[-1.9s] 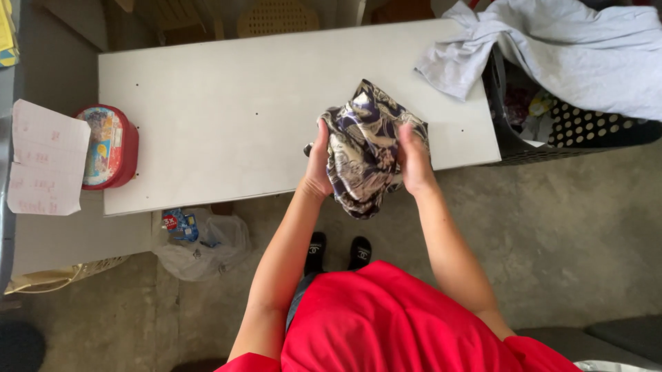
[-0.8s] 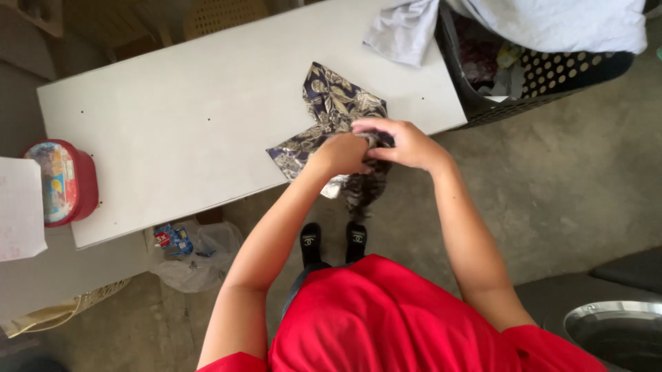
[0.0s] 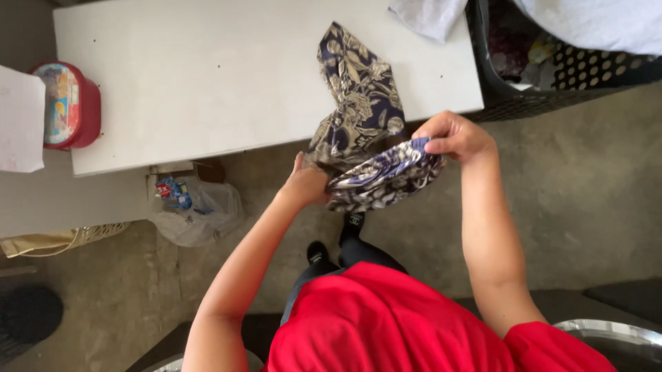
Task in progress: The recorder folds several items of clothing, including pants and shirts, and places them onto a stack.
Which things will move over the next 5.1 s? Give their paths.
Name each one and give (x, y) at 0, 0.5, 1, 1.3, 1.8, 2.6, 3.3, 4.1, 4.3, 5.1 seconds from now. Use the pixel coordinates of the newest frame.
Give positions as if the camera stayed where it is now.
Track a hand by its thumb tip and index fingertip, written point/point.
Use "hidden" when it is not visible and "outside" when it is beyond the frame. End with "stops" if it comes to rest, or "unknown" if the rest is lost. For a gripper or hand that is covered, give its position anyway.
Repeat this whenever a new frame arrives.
navy floral-print pants: (362, 139) (298, 200) (232, 218) (251, 214) (321, 211) (335, 197) (308, 187) (309, 203) (324, 212) (315, 188)
left hand: (331, 198)/(324, 186) (234, 256)/(228, 238) (161, 223)/(160, 218) (211, 210)/(208, 178) (228, 165)/(231, 189) (278, 196)/(266, 187) (233, 174)/(213, 181) (239, 202)/(226, 173) (244, 210)/(245, 195) (291, 181)/(297, 175)
right hand: (419, 155)/(417, 156) (310, 210)/(310, 207) (324, 158)/(334, 147) (304, 182)/(326, 181) (365, 147)/(386, 154) (402, 145)/(413, 147) (382, 157)/(407, 162) (376, 175)/(377, 159) (380, 180)/(389, 181) (305, 154)/(308, 151)

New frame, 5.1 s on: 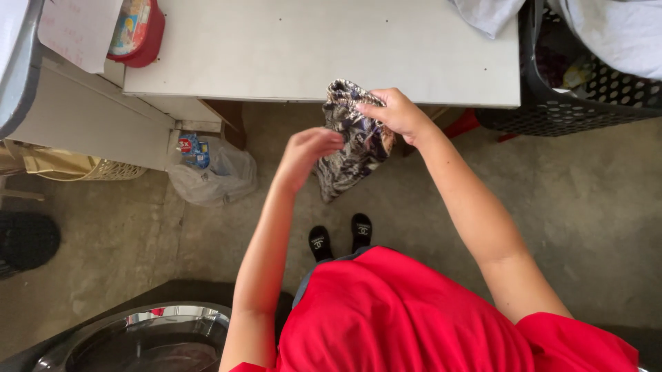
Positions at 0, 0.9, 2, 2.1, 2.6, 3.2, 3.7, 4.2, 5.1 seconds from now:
navy floral-print pants: (354, 143) (358, 152) (355, 102) (356, 100) (304, 121) outside outside (479, 12) (470, 66)
left hand: (331, 133)/(336, 131) (297, 145)/(304, 160) (249, 145)/(237, 148) (244, 150)/(236, 149) (205, 157)/(206, 151) outside (344, 7)/outside (329, 53)/(324, 49) outside/(419, 8)
right hand: (354, 106)/(355, 106) (385, 95)/(378, 95) (433, 44)/(432, 31) (429, 39)/(429, 26) (366, 36)/(361, 23) outside outside (511, 49)/(515, 46) (503, 178)/(507, 178)

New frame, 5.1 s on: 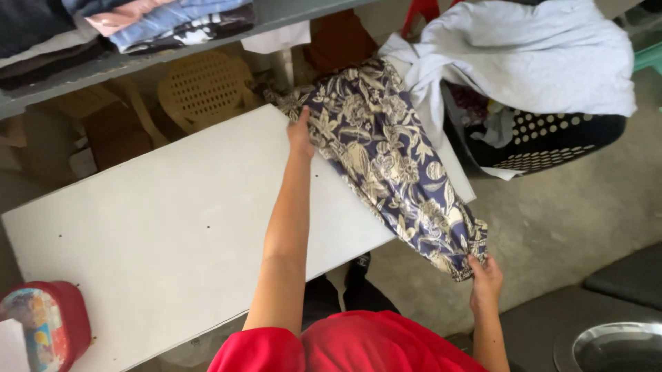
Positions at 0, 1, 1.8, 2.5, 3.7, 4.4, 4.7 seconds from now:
navy floral-print pants: (383, 160) (278, 209) (267, 221) (269, 230) (274, 225) (271, 210) (265, 217)
left hand: (305, 109)/(300, 116) (209, 284)/(207, 291) (180, 322)/(154, 328) (152, 325)/(150, 333) (166, 290)/(144, 286) (174, 297)/(145, 302) (161, 306)/(133, 308)
right hand: (471, 256)/(475, 251) (436, 188)/(440, 178) (380, 189)/(388, 168) (428, 198)/(421, 192) (380, 186)/(383, 166) (278, 163)/(276, 137) (286, 143)/(279, 116)

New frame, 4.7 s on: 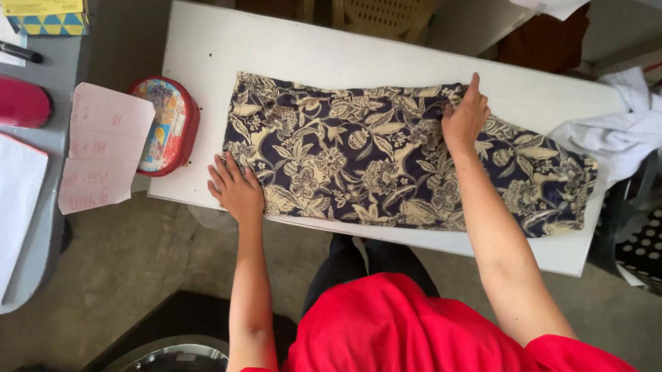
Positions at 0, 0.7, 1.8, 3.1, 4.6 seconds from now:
navy floral-print pants: (388, 160) (392, 162) (378, 161) (461, 173) (444, 176)
left hand: (249, 168)/(228, 154) (220, 179)/(197, 173) (228, 187)/(221, 186) (520, 249)/(514, 239) (393, 114)/(401, 88)
right hand: (450, 105)/(474, 76) (289, 98)/(288, 84) (244, 89)/(239, 86) (582, 136)/(582, 131) (399, 71)/(392, 69)

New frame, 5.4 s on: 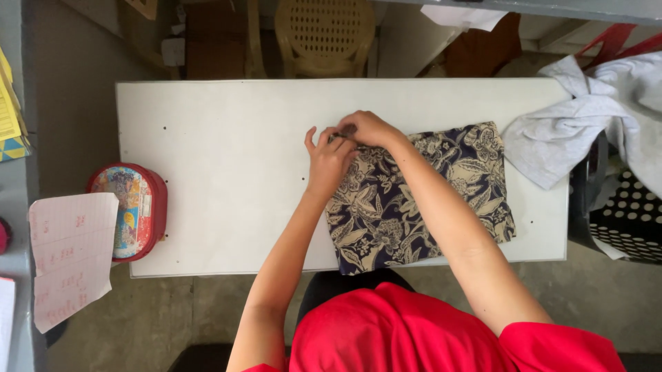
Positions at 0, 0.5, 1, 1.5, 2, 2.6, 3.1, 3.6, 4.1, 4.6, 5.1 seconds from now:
navy floral-print pants: (414, 198) (421, 203) (421, 205) (417, 181) (419, 179) (445, 170) (435, 133) (411, 174) (418, 171) (428, 173) (413, 172)
left hand: (360, 151)/(354, 148) (357, 147)/(349, 145) (343, 145)/(340, 140) (320, 193)/(316, 193) (408, 154)/(378, 132) (420, 105)/(411, 105) (374, 165)/(359, 159) (372, 183)/(351, 180) (375, 156)/(368, 159) (416, 168)/(414, 144) (395, 160)/(395, 137)
right hand: (345, 141)/(336, 132) (347, 125)/(350, 128) (452, 210)/(491, 204) (469, 144)/(499, 125) (458, 194)/(486, 201) (529, 147)/(526, 150) (480, 188)/(481, 193) (463, 202)/(472, 204) (472, 188)/(483, 182) (454, 172)/(483, 153) (442, 172)/(450, 151)

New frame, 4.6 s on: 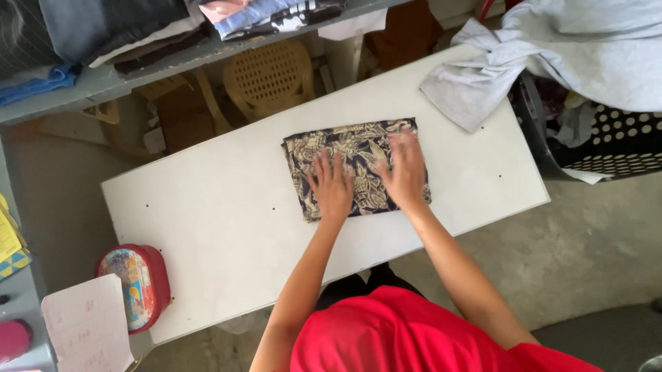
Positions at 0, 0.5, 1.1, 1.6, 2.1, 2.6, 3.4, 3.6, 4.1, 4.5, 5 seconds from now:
navy floral-print pants: (357, 169) (351, 174) (345, 167) (348, 164) (335, 167) (333, 164) outside outside outside outside outside
left hand: (348, 170)/(336, 150) (331, 170)/(322, 151) (317, 161)/(310, 141) (318, 174)/(296, 156) (314, 193)/(279, 188) (328, 188)/(315, 190) outside outside outside outside outside
right hand: (377, 160)/(389, 135) (376, 163)/(374, 144) (371, 172)/(376, 149) (363, 161)/(376, 125) (358, 167)/(374, 150) (357, 158)/(362, 151) outside outside outside outside outside

